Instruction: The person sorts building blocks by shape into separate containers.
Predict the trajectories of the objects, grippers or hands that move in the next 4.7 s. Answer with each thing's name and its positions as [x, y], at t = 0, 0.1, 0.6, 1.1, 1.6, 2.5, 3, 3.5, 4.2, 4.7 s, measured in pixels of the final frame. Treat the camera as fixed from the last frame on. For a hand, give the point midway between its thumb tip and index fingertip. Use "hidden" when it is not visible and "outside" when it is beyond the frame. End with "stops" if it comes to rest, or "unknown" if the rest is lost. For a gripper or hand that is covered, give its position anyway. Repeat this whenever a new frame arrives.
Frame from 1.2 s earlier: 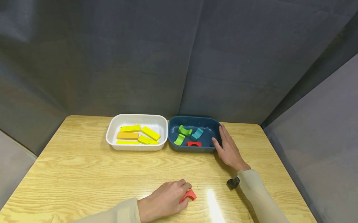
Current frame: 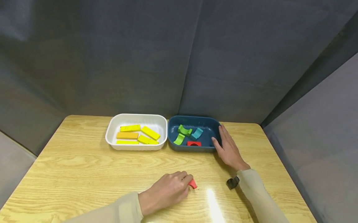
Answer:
red arch block: [192, 183] [192, 181] [194, 166] [200, 147] [207, 132] [212, 128] [211, 132] [213, 135] [210, 136] [210, 136]
left hand: [194, 181] [194, 179] [197, 164] [204, 145] [210, 131] [214, 127] [214, 128] [216, 129] [208, 134] [197, 140]

